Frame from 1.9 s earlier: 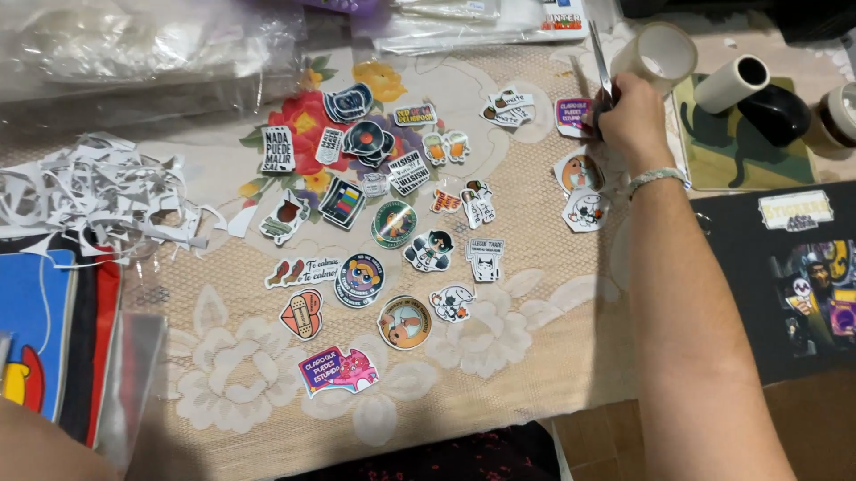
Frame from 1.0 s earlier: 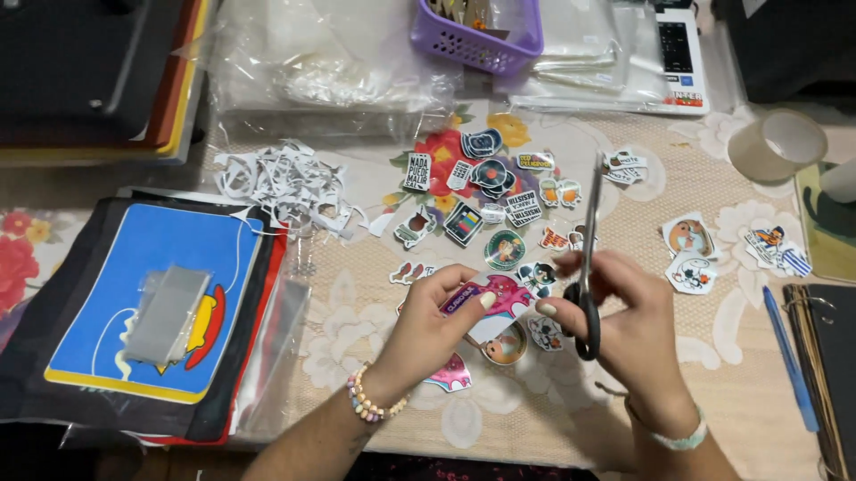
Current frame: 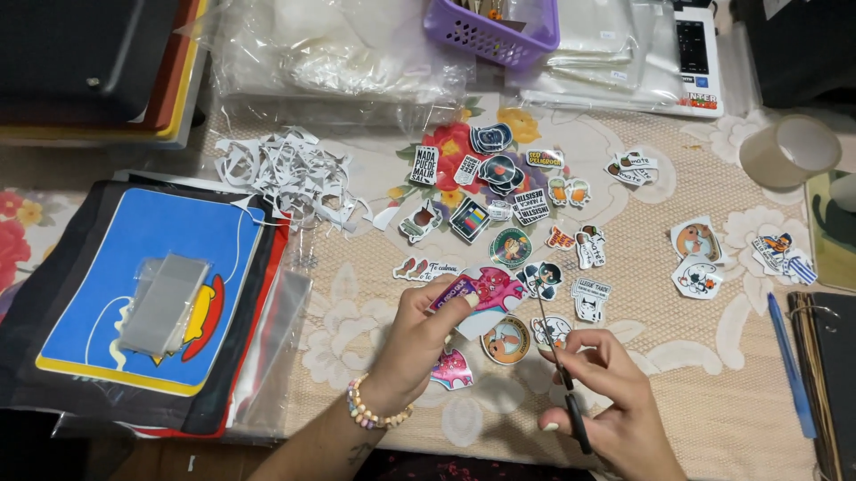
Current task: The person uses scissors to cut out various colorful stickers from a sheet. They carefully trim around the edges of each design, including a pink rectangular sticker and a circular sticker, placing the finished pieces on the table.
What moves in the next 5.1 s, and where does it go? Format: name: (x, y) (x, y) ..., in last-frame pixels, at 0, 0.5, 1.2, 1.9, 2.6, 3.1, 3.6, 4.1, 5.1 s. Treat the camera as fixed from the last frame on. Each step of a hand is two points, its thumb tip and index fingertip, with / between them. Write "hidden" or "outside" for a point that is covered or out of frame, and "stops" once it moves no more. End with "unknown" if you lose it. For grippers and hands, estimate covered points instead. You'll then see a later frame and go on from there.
black-handled scissors: (560, 369) (563, 364) (560, 365) (533, 339) (524, 336) (449, 378) (457, 348) (666, 191) (638, 160)
pink rectangular sticker with white margin: (479, 299) (475, 302) (474, 295) (482, 321) (474, 312) (307, 289) (297, 293) (345, 302) (347, 295)
pink contour-cut sticker: (451, 369) (451, 369) (451, 369) (451, 369) (440, 367) (433, 367) (445, 357) (629, 210) (630, 219)
round orange hamster sticker: (504, 339) (504, 339) (504, 339) (504, 339) (504, 339) (504, 339) (504, 339) (504, 339) (584, 194)
left hand: (477, 301)/(483, 305) (490, 307)/(489, 293) (487, 301)/(481, 289) (505, 319)/(500, 331) (491, 309)/(489, 316) (326, 284)/(332, 316) (316, 289)/(321, 326) (361, 301)/(362, 294) (365, 295)/(370, 300)
right hand: (542, 422)/(543, 357) (538, 404)/(538, 352) (535, 409)/(544, 362) (498, 362)/(514, 363) (495, 354)/(511, 352) (466, 387)/(457, 356) (473, 364)/(477, 357) (645, 212)/(654, 210) (600, 194)/(613, 197)

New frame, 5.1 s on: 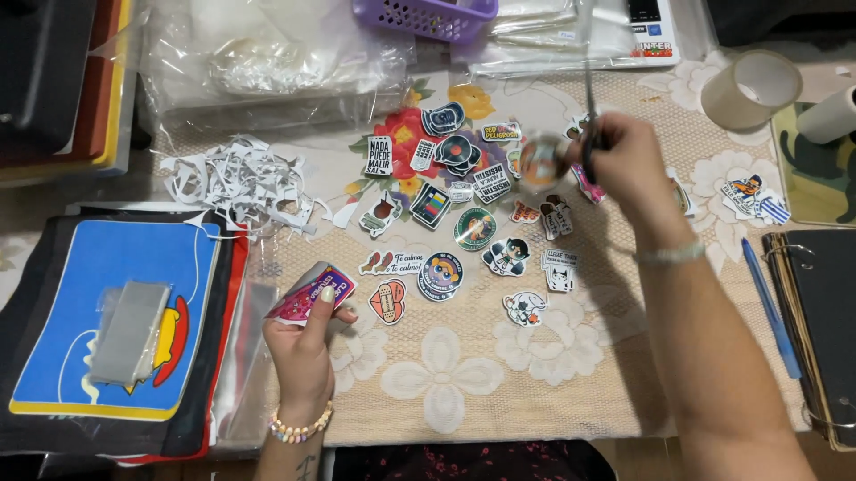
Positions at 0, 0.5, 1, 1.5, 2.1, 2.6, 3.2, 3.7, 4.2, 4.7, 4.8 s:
black-handled scissors: (591, 118) (595, 66) (520, 365) (510, 364) (503, 360) (499, 353) (505, 368) (508, 365) (513, 340) (496, 258) (489, 251)
pink rectangular sticker with white margin: (312, 295) (308, 335) (455, 317) (461, 338) (457, 340) (451, 333) (449, 329) (455, 329) (450, 307) (411, 230) (401, 221)
round orange hamster sticker: (540, 160) (540, 115) stops
left hand: (329, 292)/(337, 297) (328, 325)/(332, 313) (472, 322)/(478, 302) (478, 338)/(478, 339) (473, 340)/(474, 342) (470, 332)/(472, 329) (470, 333)/(476, 314) (479, 332)/(487, 310) (477, 309)/(487, 287) (448, 232)/(467, 207) (438, 223)/(457, 197)
right hand: (559, 158)/(571, 159) (559, 92)/(578, 91) (490, 407)/(502, 361) (475, 390)/(495, 387) (468, 384)/(487, 381) (465, 377)/(483, 376) (479, 392)/(491, 392) (489, 396)/(497, 394) (484, 364)/(496, 368) (460, 286)/(464, 282) (454, 277)/(453, 268)

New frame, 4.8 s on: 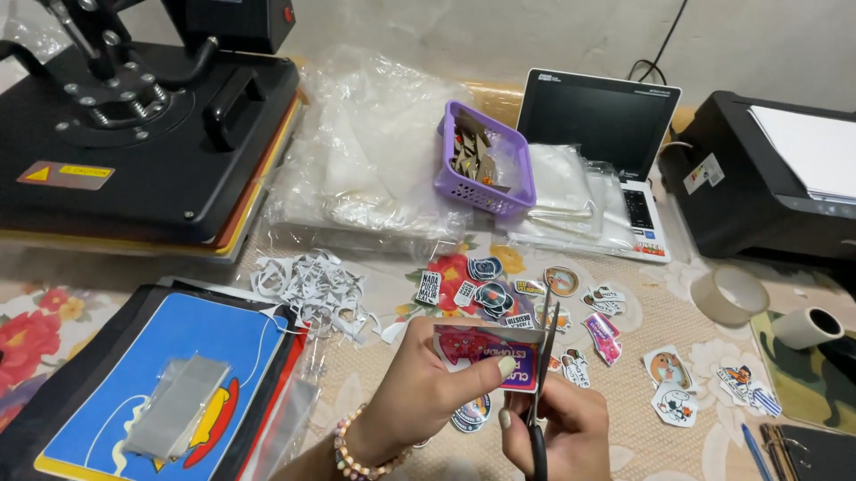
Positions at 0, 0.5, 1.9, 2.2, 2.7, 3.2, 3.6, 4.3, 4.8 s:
black-handled scissors: (536, 391) (540, 390) (503, 387) (517, 371) (520, 366) (515, 385) (516, 387) (513, 401) (513, 397)
pink rectangular sticker with white margin: (487, 355) (491, 366) (505, 321) (501, 299) (503, 300) (499, 308) (507, 317) (511, 327) (508, 327)
left hand: (517, 362)/(529, 345) (518, 374)/(527, 360) (490, 334)/(486, 335) (494, 330)/(455, 359) (497, 334)/(477, 356) (488, 338)/(431, 358) (489, 349)/(478, 362) (481, 356)/(452, 361) (481, 358)/(457, 366)
right hand: (505, 409)/(503, 401) (512, 413)/(507, 409) (470, 399)/(481, 384) (482, 384)/(495, 381) (482, 384)/(498, 379) (481, 407)/(497, 409) (480, 409)/(499, 406) (487, 434)/(501, 436) (486, 428)/(504, 429)

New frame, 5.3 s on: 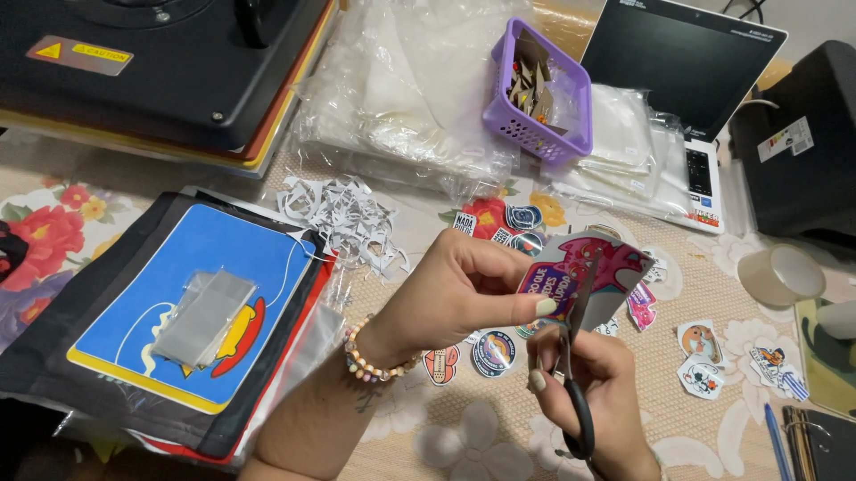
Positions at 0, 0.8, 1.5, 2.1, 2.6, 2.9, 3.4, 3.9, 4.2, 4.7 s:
pink rectangular sticker with white margin: (583, 274) (567, 276) (560, 282) (557, 278) (531, 293) (532, 294) (530, 296) (534, 301) (537, 307) (546, 313)
left hand: (553, 310)/(544, 316) (552, 305)/(516, 293) (553, 286)/(519, 301) (551, 286)/(534, 291) (542, 275)/(536, 277) (544, 280)/(537, 283) (544, 279)/(537, 282) (548, 284)/(546, 285) (553, 288)/(549, 290) (559, 294)/(552, 299)
right hand: (530, 370)/(547, 375) (521, 368)/(536, 374) (528, 366)/(545, 371) (526, 359)/(543, 372) (516, 369)/(531, 378) (517, 366)/(535, 376) (516, 365)/(529, 372) (520, 364)/(530, 367) (523, 363)/(533, 364) (527, 364)/(551, 376)

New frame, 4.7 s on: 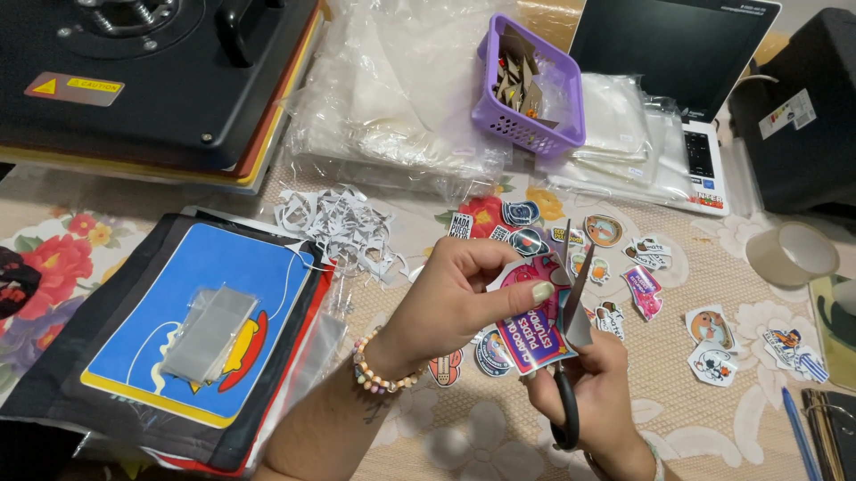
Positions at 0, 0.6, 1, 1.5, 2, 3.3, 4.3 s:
black-handled scissors: (563, 327) (569, 324) (576, 319) (581, 319) (549, 281) (405, 238) (488, 262)
pink rectangular sticker with white margin: (536, 311) (542, 319) (551, 320) (559, 325) (526, 297) (318, 207) (447, 252)
left hand: (548, 291)/(542, 297) (552, 298)/(546, 301) (558, 294)/(551, 299) (562, 299)/(550, 308) (524, 270)/(516, 279) (336, 195)/(332, 169) (464, 233)/(467, 234)
right hand: (527, 362)/(551, 373) (533, 365)/(553, 371) (540, 369)/(545, 368) (541, 364)/(569, 372) (500, 335)/(523, 319) (408, 232)/(396, 243) (464, 303)/(474, 297)

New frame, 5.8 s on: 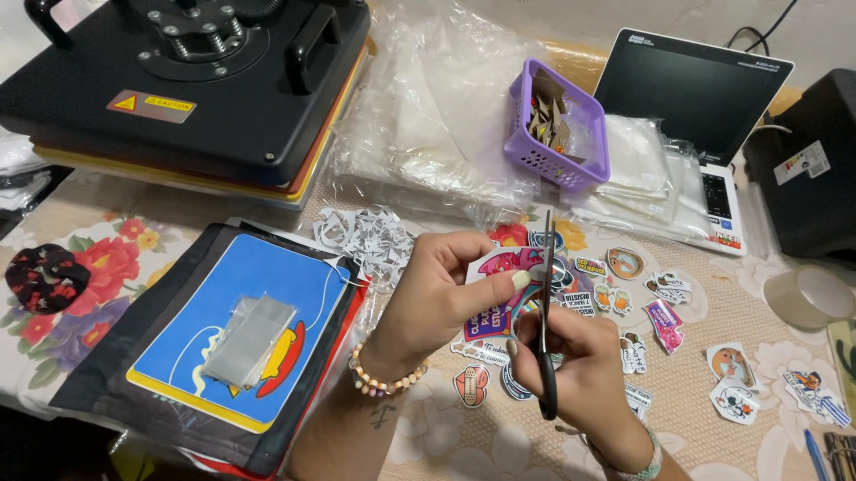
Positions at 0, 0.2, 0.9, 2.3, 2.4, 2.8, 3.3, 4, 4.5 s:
black-handled scissors: (544, 321) (545, 321) (545, 307) (520, 309) (501, 292) (474, 296) (546, 271) (534, 327) (543, 325)
pink rectangular sticker with white margin: (503, 291) (503, 293) (501, 305) (454, 258) (446, 256) (433, 243) (474, 227) (498, 250) (505, 260)
left hand: (527, 279)/(510, 286) (526, 280)/(511, 287) (520, 297)/(540, 265) (474, 260)/(465, 244) (465, 256)/(459, 241) (446, 247)/(448, 214) (478, 239)/(477, 236) (511, 268)/(509, 253) (520, 278)/(524, 245)
right hand: (511, 342)/(524, 350) (511, 343)/(523, 351) (512, 331)/(523, 335) (495, 337)/(504, 344) (477, 328)/(487, 335) (476, 325)/(454, 282) (500, 305)/(510, 280) (498, 354)/(512, 348) (507, 355)/(519, 356)

